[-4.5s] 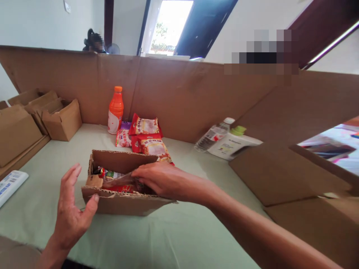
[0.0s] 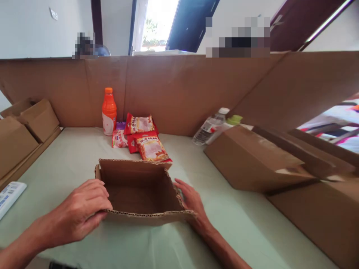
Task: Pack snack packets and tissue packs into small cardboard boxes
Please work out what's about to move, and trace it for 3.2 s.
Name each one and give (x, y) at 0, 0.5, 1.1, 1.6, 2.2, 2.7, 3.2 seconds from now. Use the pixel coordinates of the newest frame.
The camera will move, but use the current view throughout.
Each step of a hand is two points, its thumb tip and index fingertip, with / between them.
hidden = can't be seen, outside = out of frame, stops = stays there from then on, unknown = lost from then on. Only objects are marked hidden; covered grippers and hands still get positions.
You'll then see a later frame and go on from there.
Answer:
small cardboard box: (140, 194) (144, 192) (136, 194) (138, 206) (138, 189) stops
red and orange snack packet: (153, 149) (151, 149) (165, 128) (121, 194) (137, 189) stops
left hand: (102, 210)/(110, 219) (99, 208)/(111, 205) (105, 211)/(114, 209) (104, 213)/(113, 214) (109, 212)/(103, 191) (108, 206)/(100, 185) (109, 200)/(103, 180)
right hand: (173, 193)/(169, 187) (156, 148)/(158, 151) (178, 151)/(189, 165) (148, 197)/(148, 208) (182, 213)/(173, 182) (167, 223)/(160, 192) (171, 199)/(178, 167)

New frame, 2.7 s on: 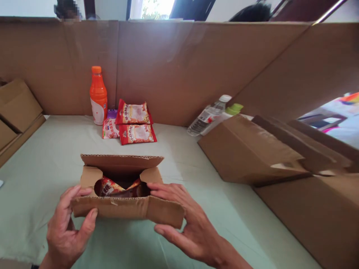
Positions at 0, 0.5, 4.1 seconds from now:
small cardboard box: (125, 193) (123, 191) (257, 191)
small cardboard box: (6, 136) (6, 136) (60, 164)
left hand: (89, 207)/(78, 186) (91, 201)/(81, 181) (13, 189)/(21, 186)
right hand: (153, 227)/(147, 192) (159, 198)/(170, 164) (135, 210)/(132, 194)

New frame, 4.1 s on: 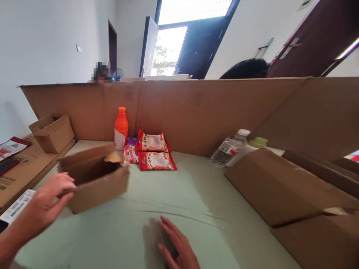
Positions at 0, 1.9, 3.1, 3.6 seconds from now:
small cardboard box: (95, 179) (142, 204) hidden (139, 201)
red and orange snack packet: (153, 142) (133, 189) (138, 206) (138, 206)
pink and white snack packet: (130, 155) (130, 155) (132, 154) (147, 147)
left hand: (69, 193)/(73, 192) (112, 227)/(109, 185) unknown
right hand: (161, 244)/(156, 224) (151, 188)/(154, 198) (139, 148)/(137, 148) (158, 150)/(167, 152)

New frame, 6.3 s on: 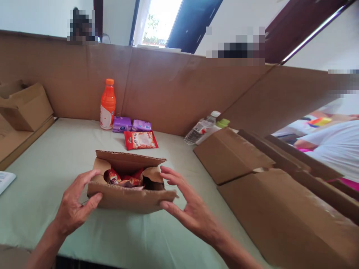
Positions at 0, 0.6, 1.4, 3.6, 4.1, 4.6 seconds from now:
small cardboard box: (130, 185) (128, 186) (129, 181) (204, 151) stops
small cardboard box: (27, 106) (27, 106) (27, 106) (27, 106) (28, 108) (74, 140)
left hand: (98, 192)/(98, 171) (98, 185)/(105, 167) (102, 175)/(113, 164) unknown
right hand: (160, 199)/(159, 176) (154, 192)/(147, 178) (148, 199)/(133, 172) (122, 189)/(118, 181) unknown

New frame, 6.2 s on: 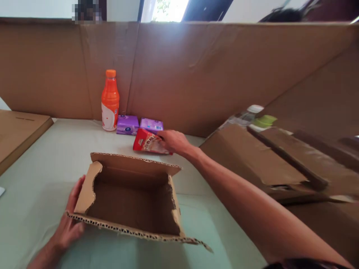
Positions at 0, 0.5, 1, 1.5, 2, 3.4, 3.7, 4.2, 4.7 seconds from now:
small cardboard box: (132, 200) (136, 222) (136, 221) (136, 210) (126, 203) (150, 209) outside (329, 258) (329, 258)
red and white snack packet: (151, 142) (198, 147) (122, 188) (112, 200) (128, 198) hidden hidden hidden hidden
left hand: (77, 219)/(78, 179) (111, 244)/(114, 212) (89, 226)/(92, 216) (84, 212)/(86, 198) (82, 206)/(76, 181) (114, 204)/(116, 178) (138, 209)/(141, 188) (122, 193)/(126, 183) (127, 211)/(130, 197)
right hand: (160, 139)/(159, 140) (185, 178)/(180, 161) (154, 193)/(145, 189) (127, 190)/(128, 189) (168, 244)/(163, 212) (182, 260)/(167, 198) outside outside outside/(177, 251)

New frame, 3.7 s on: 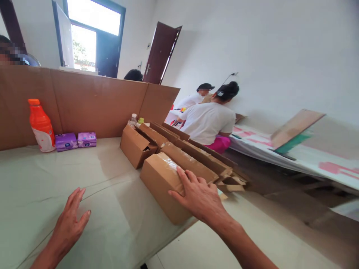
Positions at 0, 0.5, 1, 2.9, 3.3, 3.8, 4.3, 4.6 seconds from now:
small cardboard box: (167, 187) (169, 178) (169, 178) (169, 178) (169, 178) (166, 179) (170, 181) (170, 179)
left hand: (86, 206)/(86, 189) (73, 205)/(76, 195) (82, 219)/(83, 206) outside/(176, 245) (157, 217)/(154, 196) (171, 214)/(153, 182) (169, 215)/(157, 184) (163, 208)/(154, 184)
right hand: (173, 186)/(176, 168) (147, 213)/(143, 201) (126, 241)/(122, 222) outside/(125, 255) (199, 235)/(188, 229) (173, 167)/(166, 166) (157, 163)/(160, 166) (178, 154)/(181, 158)

